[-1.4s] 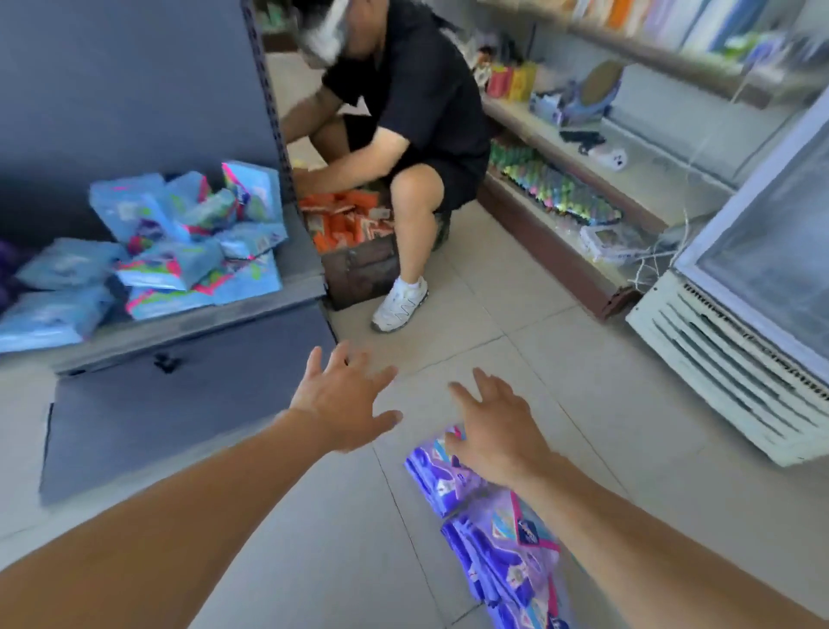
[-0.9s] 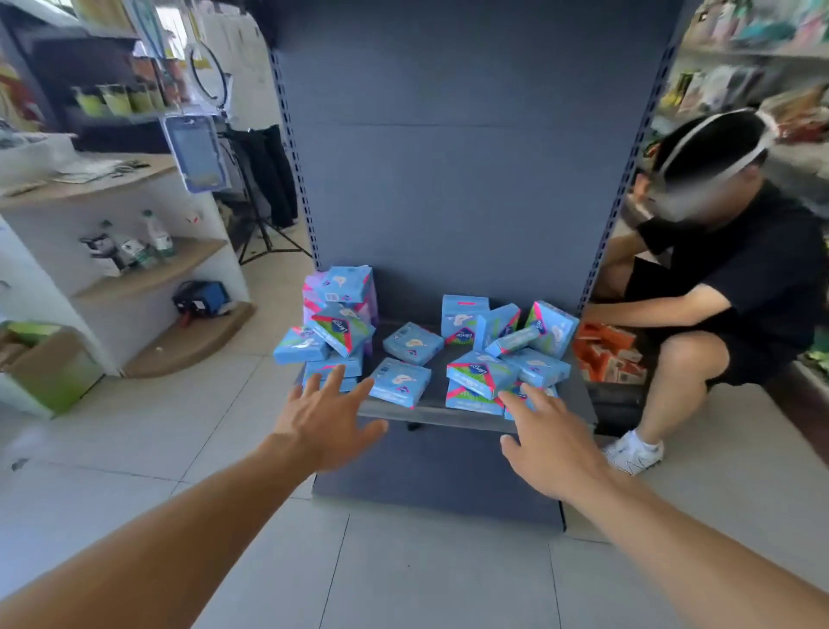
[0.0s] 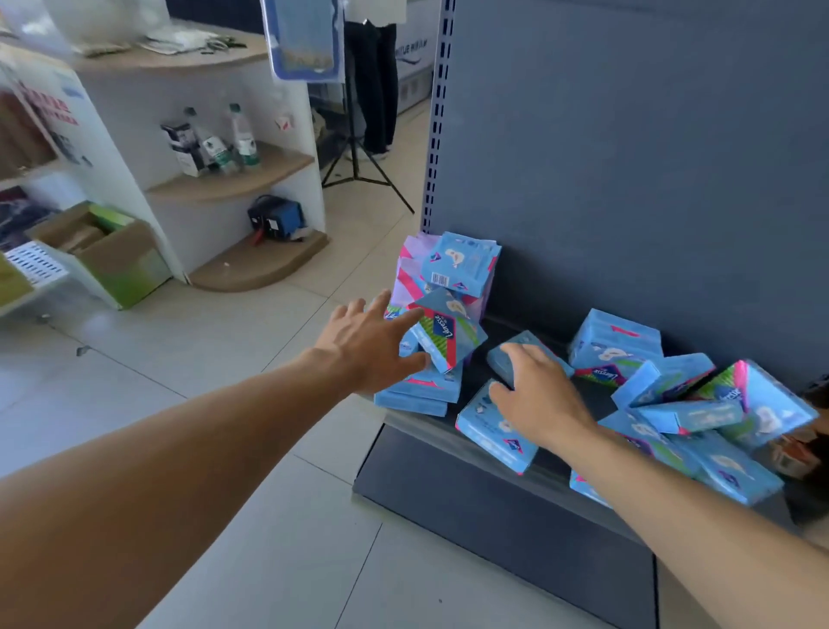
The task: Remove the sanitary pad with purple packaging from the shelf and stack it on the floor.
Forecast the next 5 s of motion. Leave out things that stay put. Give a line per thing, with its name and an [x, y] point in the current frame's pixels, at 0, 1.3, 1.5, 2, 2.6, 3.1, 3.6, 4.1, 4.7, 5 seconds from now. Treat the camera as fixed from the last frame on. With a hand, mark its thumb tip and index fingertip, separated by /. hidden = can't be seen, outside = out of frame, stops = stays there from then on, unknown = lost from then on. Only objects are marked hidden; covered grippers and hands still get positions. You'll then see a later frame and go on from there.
purple Libresse pad pack: [412, 288] [412, 288] [412, 288] [412, 288] [412, 288] [412, 288] [432, 290] [431, 283] [450, 267] [461, 263]
purple Libresse pad pack: hidden [445, 257] [445, 257] [445, 257] [445, 257] [445, 257] [444, 253] [446, 244] [431, 226] [418, 232]
blue Libresse pad pack: [427, 381] [427, 381] [427, 381] [440, 337] [445, 375] [488, 363] [464, 355] stops
blue Libresse pad pack: [447, 328] [447, 328] [448, 337] [469, 318] [477, 368] [526, 366] [514, 350] stops
blue Libresse pad pack: [461, 263] [517, 295] [537, 342] [575, 344] stops
left hand: [430, 352]/[425, 301] [521, 341]/[531, 298] [544, 385]/[553, 338] [544, 341]/[538, 299] [418, 289]/[409, 249] [418, 297]/[401, 252] [420, 308]/[409, 269] [414, 297]/[410, 264] [400, 256]/[415, 236] [409, 255]/[414, 242]
right hand: [495, 378]/[504, 353] [573, 283]/[566, 249] [561, 279]/[552, 252] [527, 287]/[519, 276] [422, 338]/[419, 335] [477, 323]/[497, 318] [440, 318]/[459, 300] [440, 305]/[463, 284] [475, 280]/[480, 266] [486, 278]/[489, 268]

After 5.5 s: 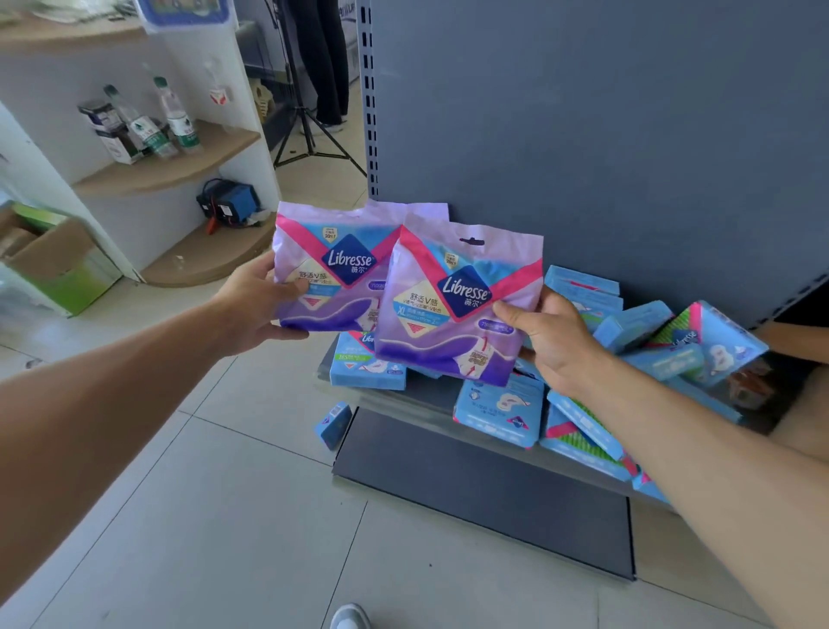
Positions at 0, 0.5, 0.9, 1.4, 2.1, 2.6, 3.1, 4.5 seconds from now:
purple Libresse pad pack: [459, 301] [588, 468] outside outside outside outside outside outside
purple Libresse pad pack: [339, 267] [566, 441] outside outside outside outside hidden hidden
left hand: [311, 286]/[313, 262] [503, 419]/[521, 403] outside outside outside outside outside [388, 312]/[395, 257]
right hand: [490, 304]/[498, 290] [651, 477]/[658, 455] outside outside outside outside outside [458, 342]/[463, 292]

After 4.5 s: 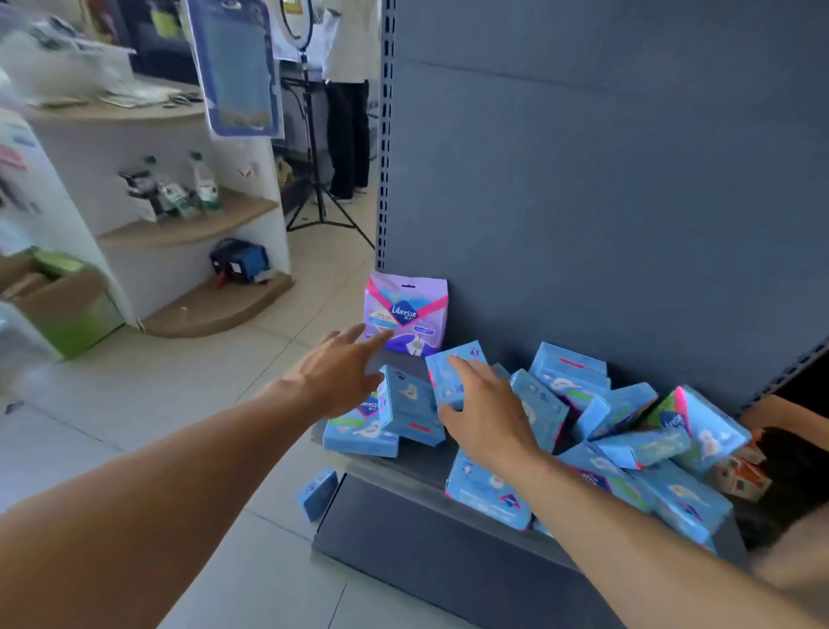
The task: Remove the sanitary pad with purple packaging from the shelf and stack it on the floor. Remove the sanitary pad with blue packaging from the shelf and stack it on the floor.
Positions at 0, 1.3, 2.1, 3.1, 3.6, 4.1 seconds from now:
purple Libresse pad pack: [405, 314] [398, 284] outside outside outside outside
left hand: [384, 368]/[392, 320] [375, 306]/[366, 286] [706, 509]/[746, 437] outside outside outside
right hand: [445, 399]/[451, 354] [417, 312]/[430, 301] outside outside outside outside

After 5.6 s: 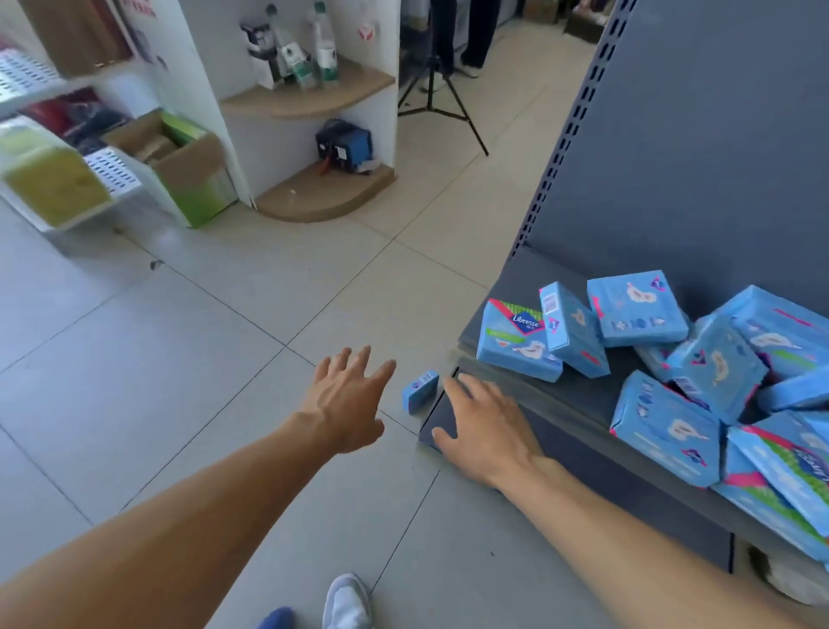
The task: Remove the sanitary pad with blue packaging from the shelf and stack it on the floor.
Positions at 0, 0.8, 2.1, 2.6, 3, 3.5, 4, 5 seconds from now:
blue Libresse pad pack: [420, 392] [402, 396] [363, 360] [469, 406] [609, 425] [696, 424] [688, 405] outside
blue Libresse pad pack: [666, 428] [666, 428] [666, 428] [666, 428] [666, 428] [664, 433] [663, 439] outside
left hand: [382, 417]/[392, 351] [391, 422]/[401, 394] [379, 338]/[355, 343] [450, 397]/[448, 377] [588, 398]/[566, 379] [667, 382]/[652, 387] [662, 370]/[657, 375] outside
right hand: [434, 421]/[442, 375] [407, 401]/[411, 376] [364, 380]/[383, 362] [478, 417]/[506, 385] [628, 437]/[644, 426] [709, 433]/[717, 452] [703, 415]/[712, 406] outside

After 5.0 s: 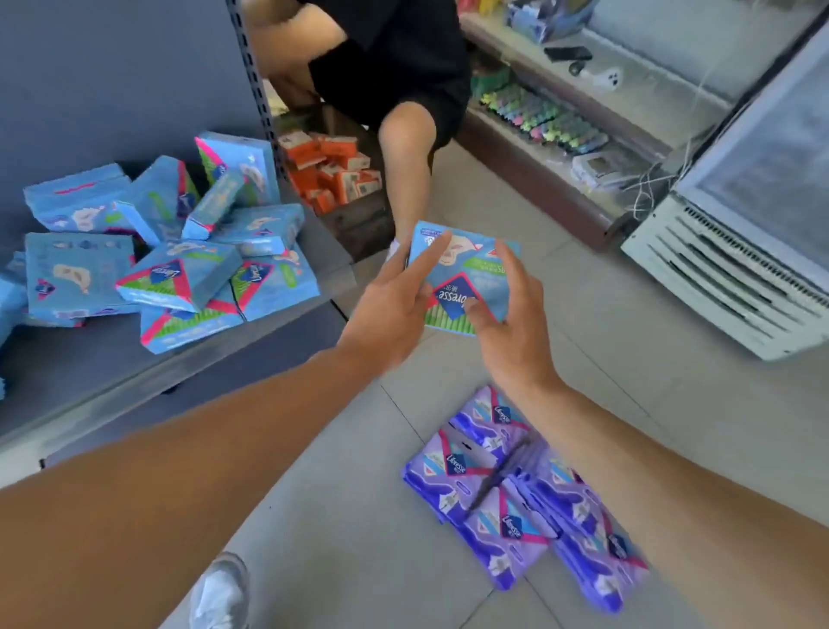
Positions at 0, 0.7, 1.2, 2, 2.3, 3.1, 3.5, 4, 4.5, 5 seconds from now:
blue Libresse pad pack: [460, 279] [395, 460] [371, 467] [372, 467] [355, 497] stops
blue Libresse pad pack: [457, 291] [392, 467] [369, 476] [368, 478] [351, 514] stops
left hand: [419, 282]/[441, 234] [377, 481]/[394, 428] [355, 479]/[370, 452] [358, 474]/[370, 440] [332, 469]/[341, 430] outside outside outside outside outside
right hand: [474, 303]/[498, 247] [377, 483]/[422, 448] [368, 483]/[381, 456] [380, 483]/[388, 449] [358, 465]/[366, 437] outside/[26, 448] outside outside outside outside

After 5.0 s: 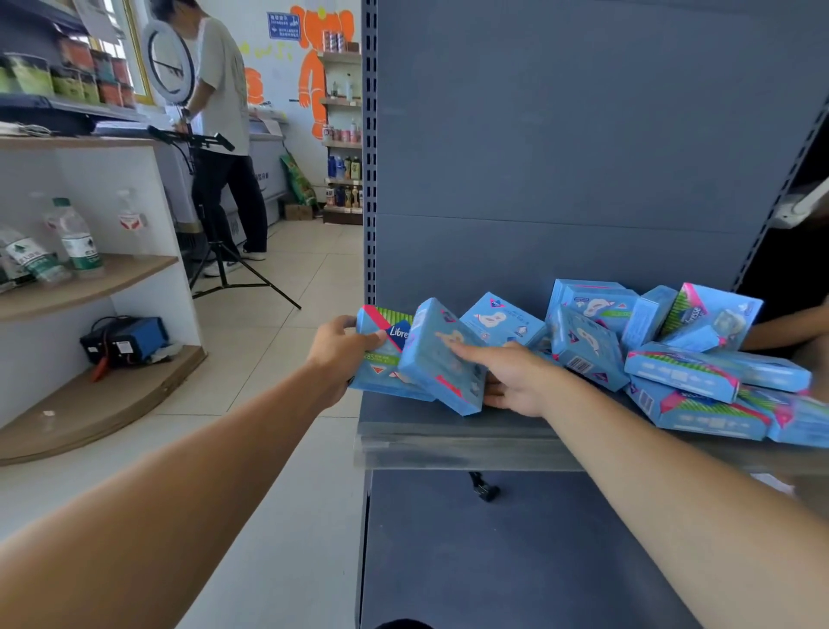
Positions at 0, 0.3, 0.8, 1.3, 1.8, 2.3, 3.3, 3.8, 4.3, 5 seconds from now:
blue Libresse pad pack: [387, 351] [391, 331] [563, 316] outside outside outside outside outside outside hidden
blue Libresse pad pack: [443, 357] [455, 337] [628, 322] outside outside outside outside outside outside hidden
left hand: [387, 335]/[374, 327] [385, 317]/[379, 312] [540, 280]/[559, 279] outside outside outside outside outside outside/[761, 570] [484, 377]/[479, 325]
right hand: [447, 350]/[459, 354] [480, 331]/[479, 331] [666, 317]/[646, 312] outside outside outside outside outside outside [560, 386]/[562, 360]

